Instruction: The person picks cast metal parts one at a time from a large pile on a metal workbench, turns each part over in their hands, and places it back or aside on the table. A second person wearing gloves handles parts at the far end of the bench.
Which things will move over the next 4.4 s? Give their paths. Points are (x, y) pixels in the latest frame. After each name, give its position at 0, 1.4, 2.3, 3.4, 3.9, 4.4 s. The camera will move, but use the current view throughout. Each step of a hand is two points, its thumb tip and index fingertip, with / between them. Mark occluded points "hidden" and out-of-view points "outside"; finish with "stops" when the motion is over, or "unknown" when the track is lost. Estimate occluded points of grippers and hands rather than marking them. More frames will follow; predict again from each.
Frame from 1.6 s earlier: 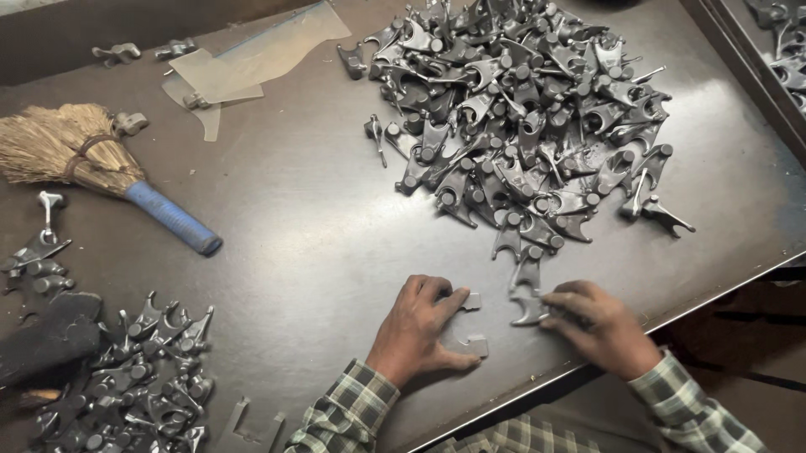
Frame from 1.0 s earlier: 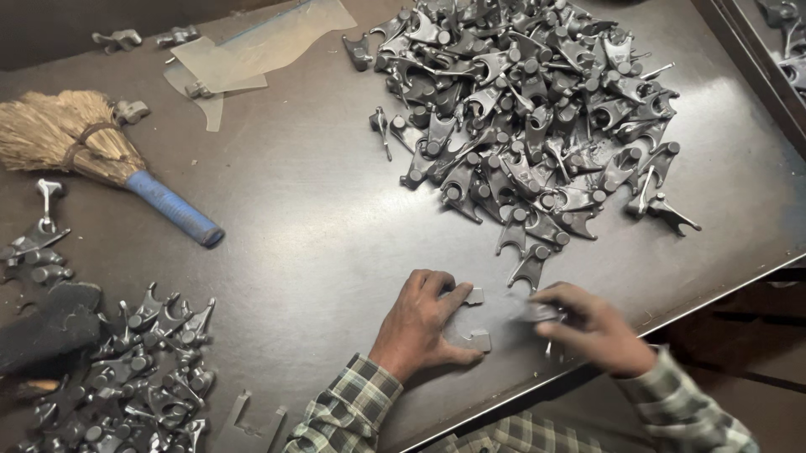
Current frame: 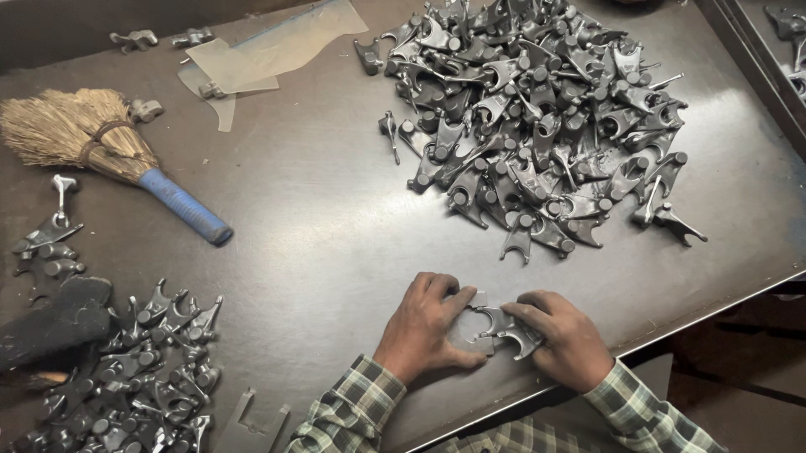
grey cast metal fork: (523, 337) (566, 331) (544, 342) (545, 347) (355, 287) (552, 270)
shiny cast metal fork: (550, 237) (532, 314) (506, 321) (511, 316) (272, 323) (188, 376)
left hand: (479, 363)/(469, 292) (480, 361)/(470, 293) (479, 362)/(468, 293) (484, 359)/(477, 290) (494, 354)/(484, 286) (486, 356)/(478, 292)
right hand: (535, 338)/(516, 306) (544, 319)/(546, 293) (547, 342)/(524, 307) (536, 315)/(515, 329) (348, 308)/(342, 298) (512, 267)/(503, 247)

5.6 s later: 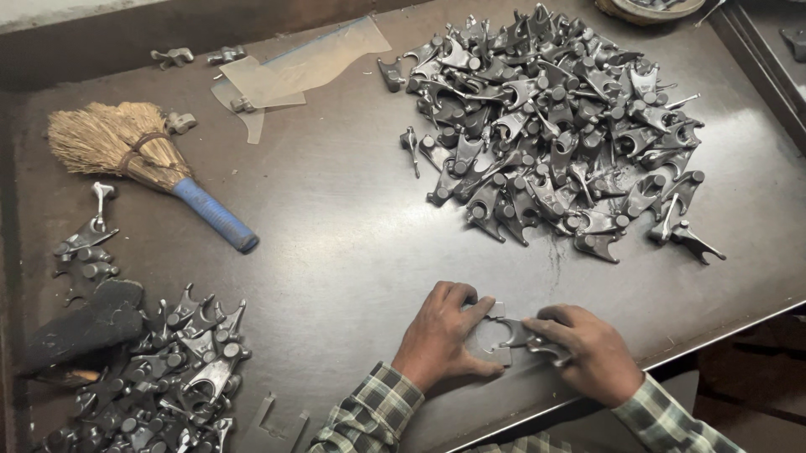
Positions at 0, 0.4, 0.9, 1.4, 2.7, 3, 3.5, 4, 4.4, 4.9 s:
grey cast metal fork: (549, 349) (533, 353) hidden hidden hidden hidden hidden hidden hidden hidden
grey cast metal fork: hidden hidden hidden hidden (525, 319) (518, 333) (540, 332) (629, 318) hidden hidden
grey cast metal fork: hidden hidden hidden hidden (625, 274) (625, 274) (625, 274) (592, 293) (519, 335) (589, 319)
left hand: (495, 371)/(486, 302) (483, 346)/(491, 291) (491, 361)/(488, 290) (482, 372)/(471, 303) stops
right hand: (550, 354)/(524, 320) (562, 350)/(538, 312) (753, 171)/outside (510, 203)/(529, 159) (542, 336)/(544, 311) (533, 344)/(531, 320) (563, 330)/(562, 309) (592, 314)/(602, 290) (541, 346)/(538, 322) (568, 316)/(560, 291)

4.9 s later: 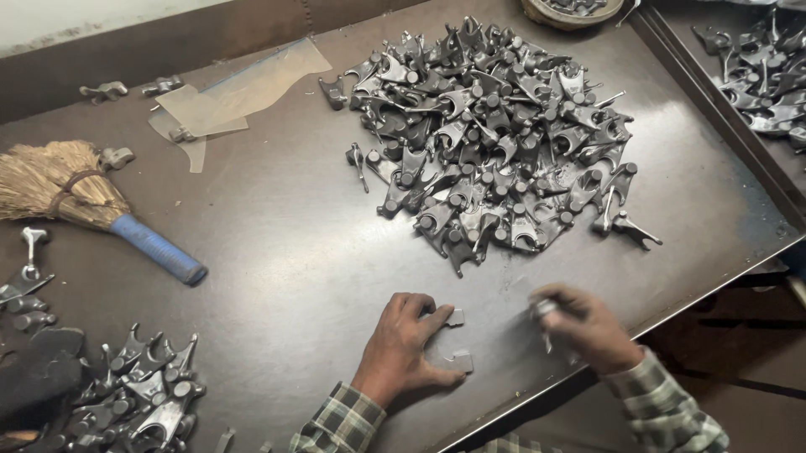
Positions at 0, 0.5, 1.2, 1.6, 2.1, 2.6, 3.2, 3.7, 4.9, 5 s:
grey cast metal fork: (553, 228) (557, 237) (487, 332) (487, 335) (478, 335) (596, 292) hidden hidden hidden hidden
shiny cast metal fork: (524, 233) (524, 233) (524, 233) (524, 233) (524, 233) (524, 233) (536, 303) (482, 335) (479, 331) (511, 317)
right hand: (527, 313)/(518, 289) (567, 267)/(562, 240) (508, 343)/(505, 321) (497, 345)/(491, 322) (502, 348)/(491, 315) (573, 268)/(573, 262) (540, 308)/(546, 286) (504, 344)/(499, 321) (505, 346)/(497, 317) (525, 334)/(515, 306)

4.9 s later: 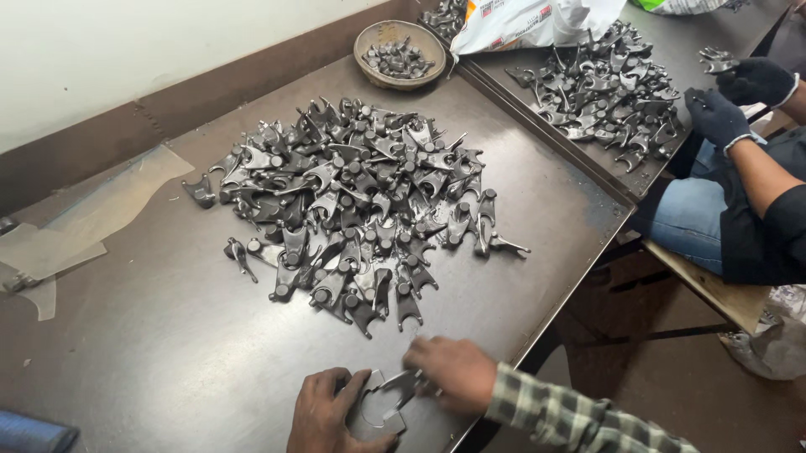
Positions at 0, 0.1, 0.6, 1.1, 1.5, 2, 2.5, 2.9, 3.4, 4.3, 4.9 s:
shiny cast metal fork: (403, 384) (428, 360) hidden hidden hidden hidden hidden hidden hidden hidden hidden
grey cast metal fork: (407, 306) (407, 306) (407, 306) (407, 296) (427, 303) (415, 380) (406, 388) hidden hidden hidden hidden
grey cast metal fork: hidden hidden hidden hidden hidden (388, 283) (388, 283) (389, 285) (402, 289) (423, 375) (412, 382)
left hand: (394, 436)/(369, 366) (395, 433)/(369, 364) (367, 393)/(375, 357) (390, 439)/(366, 374) (395, 439)/(371, 372) (399, 438)/(372, 372) stops
right hand: (437, 386)/(423, 360) (451, 368)/(435, 344) (572, 158)/(584, 120) (405, 283)/(413, 259) (422, 326)/(423, 297) (440, 383)/(427, 359) (428, 377)/(416, 356) (418, 302)/(398, 289) (424, 291)/(401, 267) (440, 378)/(427, 354) (437, 380)/(420, 356)

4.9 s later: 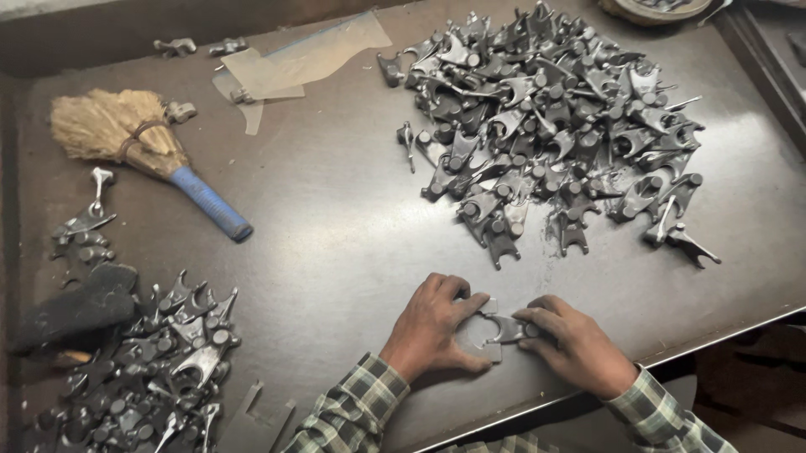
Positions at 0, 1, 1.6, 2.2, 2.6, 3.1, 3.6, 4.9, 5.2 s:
grey cast metal fork: (572, 232) (566, 288) (519, 330) (555, 324) hidden hidden hidden hidden hidden
grey cast metal fork: (661, 223) (661, 223) (661, 223) (661, 223) (661, 223) (636, 220) (568, 302) hidden hidden
grey cast metal fork: (501, 243) (501, 243) (501, 243) (501, 243) (501, 243) (501, 243) (501, 243) (533, 254) (580, 297)
right hand: (535, 340)/(527, 310) (574, 296)/(573, 270) (526, 347)/(528, 319) (592, 332)/(572, 295) (730, 205)/(758, 164) (633, 245)/(645, 225) (570, 325)/(577, 300) (536, 281)/(511, 259) (564, 300)/(561, 272)

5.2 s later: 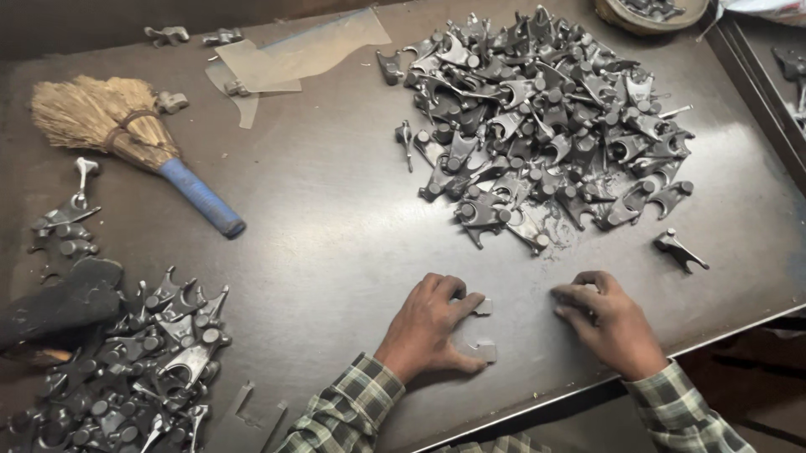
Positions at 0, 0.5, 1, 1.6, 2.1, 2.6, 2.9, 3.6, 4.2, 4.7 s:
dark cast metal fork: (679, 249) (679, 249) (679, 249) (679, 249) (679, 249) (679, 249) (679, 249) (679, 249) (660, 244) (557, 316)
grey cast metal fork: (573, 299) (577, 308) (528, 323) (503, 329) (604, 267) (596, 279) (559, 340) hidden hidden hidden
shiny cast metal fork: (528, 230) (528, 230) (528, 230) (528, 230) (528, 230) (548, 257) (523, 317) (612, 318) hidden hidden
right hand: (556, 302)/(553, 275) (564, 317)/(565, 293) (540, 338)/(540, 309) (521, 345)/(515, 314) (553, 260)/(568, 261) (551, 276)/(556, 267) (531, 329)/(531, 305) (600, 326)/(576, 297) (660, 262)/(644, 230) (570, 323)/(576, 300)

